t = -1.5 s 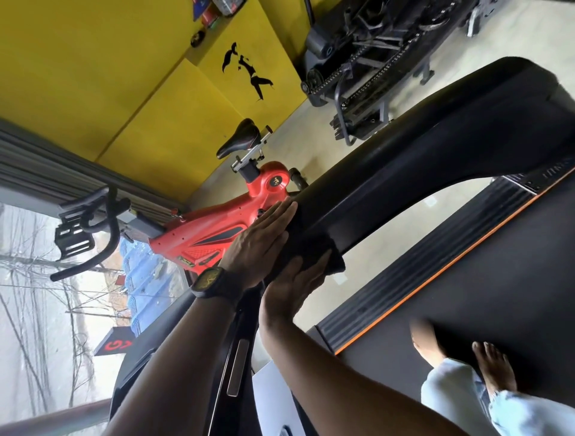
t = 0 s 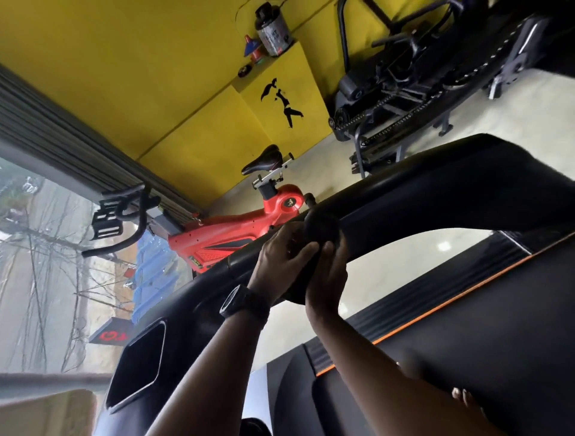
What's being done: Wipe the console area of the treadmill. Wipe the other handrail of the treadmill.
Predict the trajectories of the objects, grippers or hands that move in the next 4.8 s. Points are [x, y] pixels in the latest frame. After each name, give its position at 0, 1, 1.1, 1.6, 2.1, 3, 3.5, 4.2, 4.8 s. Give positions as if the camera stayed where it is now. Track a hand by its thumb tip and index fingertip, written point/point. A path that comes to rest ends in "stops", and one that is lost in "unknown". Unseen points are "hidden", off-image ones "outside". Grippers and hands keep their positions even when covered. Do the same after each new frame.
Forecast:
folded dark gray towel: [314, 247] outside outside hidden outside outside outside outside [448, 83]
left hand: [315, 244]/[308, 230] outside outside unknown
right hand: [330, 242]/[335, 226] outside outside unknown

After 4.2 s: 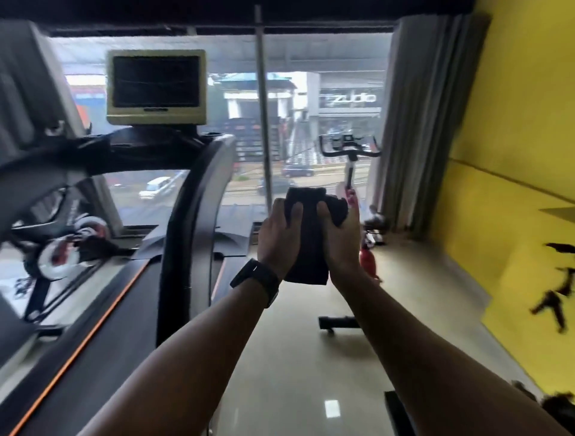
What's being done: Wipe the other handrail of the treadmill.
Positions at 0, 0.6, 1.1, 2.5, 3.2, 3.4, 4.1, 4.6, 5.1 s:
folded dark gray towel: [309, 234] [218, 202] [199, 209] [205, 217] [205, 209] [199, 195] [205, 190] [208, 197] [205, 187]
left hand: [297, 204]/[296, 210] [208, 185]/[204, 193] [196, 202]/[182, 196] [191, 205]/[187, 191] [194, 200]/[188, 188] [193, 197]/[189, 188] [196, 196]/[188, 186] stops
right hand: [317, 202]/[327, 203] [224, 185]/[227, 187] [203, 199]/[211, 192] [203, 218]/[216, 205] [204, 206]/[215, 199] [198, 197]/[206, 186] [202, 189]/[212, 178] [205, 195]/[217, 189] [202, 187]/[211, 177]

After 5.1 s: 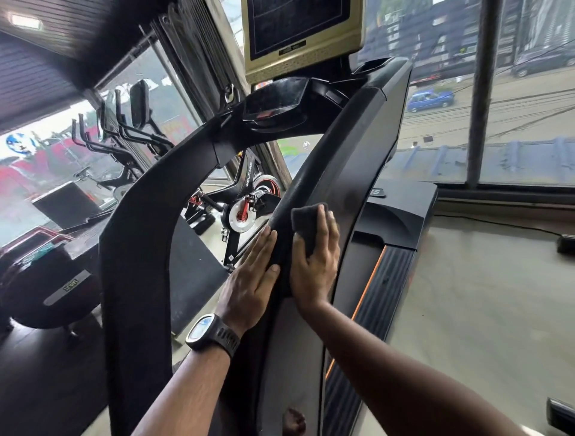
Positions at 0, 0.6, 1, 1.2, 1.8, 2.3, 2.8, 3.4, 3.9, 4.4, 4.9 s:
folded dark gray towel: [305, 232] [316, 238] [315, 213] [327, 214] [340, 199] [339, 197] [342, 182] [328, 168] [357, 163] [343, 164] [346, 159]
left hand: [274, 265]/[274, 230] [285, 253]/[280, 212] [298, 232]/[293, 193] [300, 227]/[295, 187] [304, 221]/[298, 183] [314, 212]/[304, 172] [316, 205]/[308, 168] [320, 201]/[312, 161] [320, 196]/[314, 161] [321, 200]/[316, 160] [332, 182]/[321, 147]
right hand: [297, 235]/[319, 206] [307, 241]/[333, 214] [314, 217]/[331, 191] [327, 213]/[346, 194] [338, 196]/[357, 178] [332, 196]/[351, 175] [338, 181]/[355, 159] [327, 169]/[337, 143] [354, 158]/[371, 146] [339, 165]/[354, 142] [345, 159]/[358, 134]

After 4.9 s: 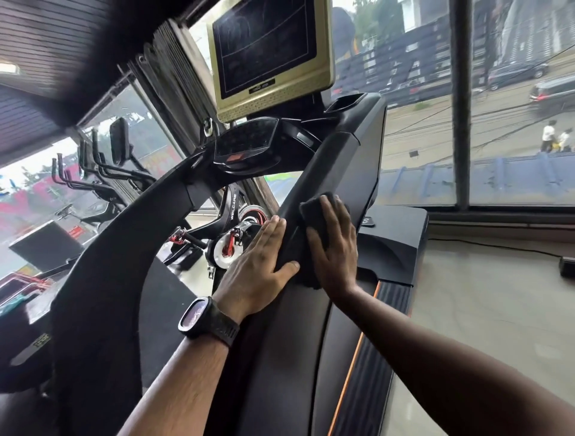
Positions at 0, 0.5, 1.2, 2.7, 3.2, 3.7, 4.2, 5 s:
folded dark gray towel: [314, 226] [328, 214] [329, 212] [336, 180] [343, 177] [348, 170] [352, 169] [346, 165]
left hand: [297, 261]/[283, 215] [302, 243]/[290, 202] [307, 237]/[292, 197] [317, 219]/[302, 182] [323, 208]/[308, 172] [328, 200]/[312, 166] [329, 198]/[313, 164] [332, 193]/[318, 158]
right hand: [313, 226]/[327, 195] [320, 215]/[341, 190] [322, 213]/[340, 187] [336, 178]/[348, 154] [337, 177]/[352, 154] [345, 169]/[357, 149] [346, 169]/[362, 149] [341, 168]/[354, 144]

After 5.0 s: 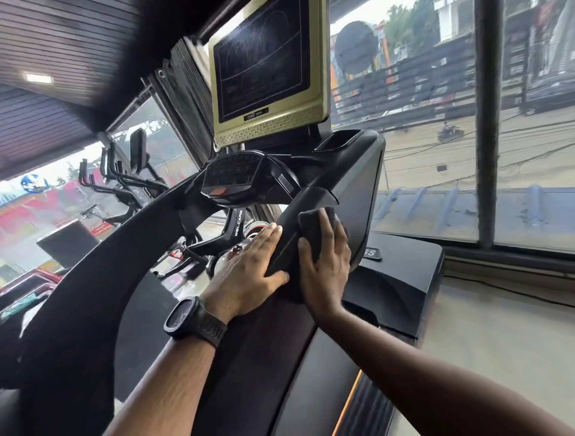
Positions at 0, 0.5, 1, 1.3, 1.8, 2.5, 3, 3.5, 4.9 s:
folded dark gray towel: [311, 236] [320, 226] [320, 233] [330, 222] [316, 217] [330, 217] [338, 214] [343, 196] [359, 183]
left hand: [288, 273]/[280, 223] [290, 267]/[281, 218] [294, 263]/[286, 215] [300, 254]/[293, 208] [306, 246]/[299, 199] [308, 243]/[302, 197] [312, 239]/[306, 193] [317, 233]/[310, 189] [331, 212]/[326, 172]
right hand: [304, 239]/[324, 210] [314, 226]/[334, 199] [311, 233]/[335, 207] [320, 221]/[344, 198] [310, 221]/[325, 190] [326, 218]/[344, 192] [332, 212]/[352, 189] [339, 194]/[355, 171] [354, 181]/[371, 161]

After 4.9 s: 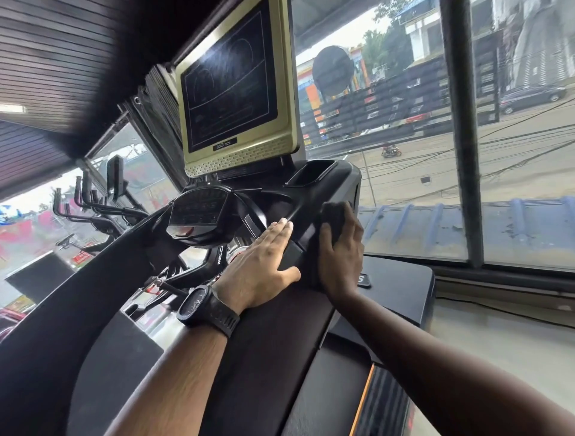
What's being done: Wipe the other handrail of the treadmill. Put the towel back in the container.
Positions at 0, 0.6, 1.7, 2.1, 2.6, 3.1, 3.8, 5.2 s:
folded dark gray towel: [332, 227] [336, 219] [342, 217] [307, 286] outside outside hidden hidden
left hand: [299, 267]/[291, 218] [308, 254]/[302, 207] [297, 253]/[294, 214] [274, 279]/[277, 240] [180, 425]/[197, 363] outside unknown
right hand: [326, 225]/[344, 202] [333, 217]/[349, 193] [338, 217]/[354, 198] [301, 286]/[317, 253] outside/[228, 395] outside unknown

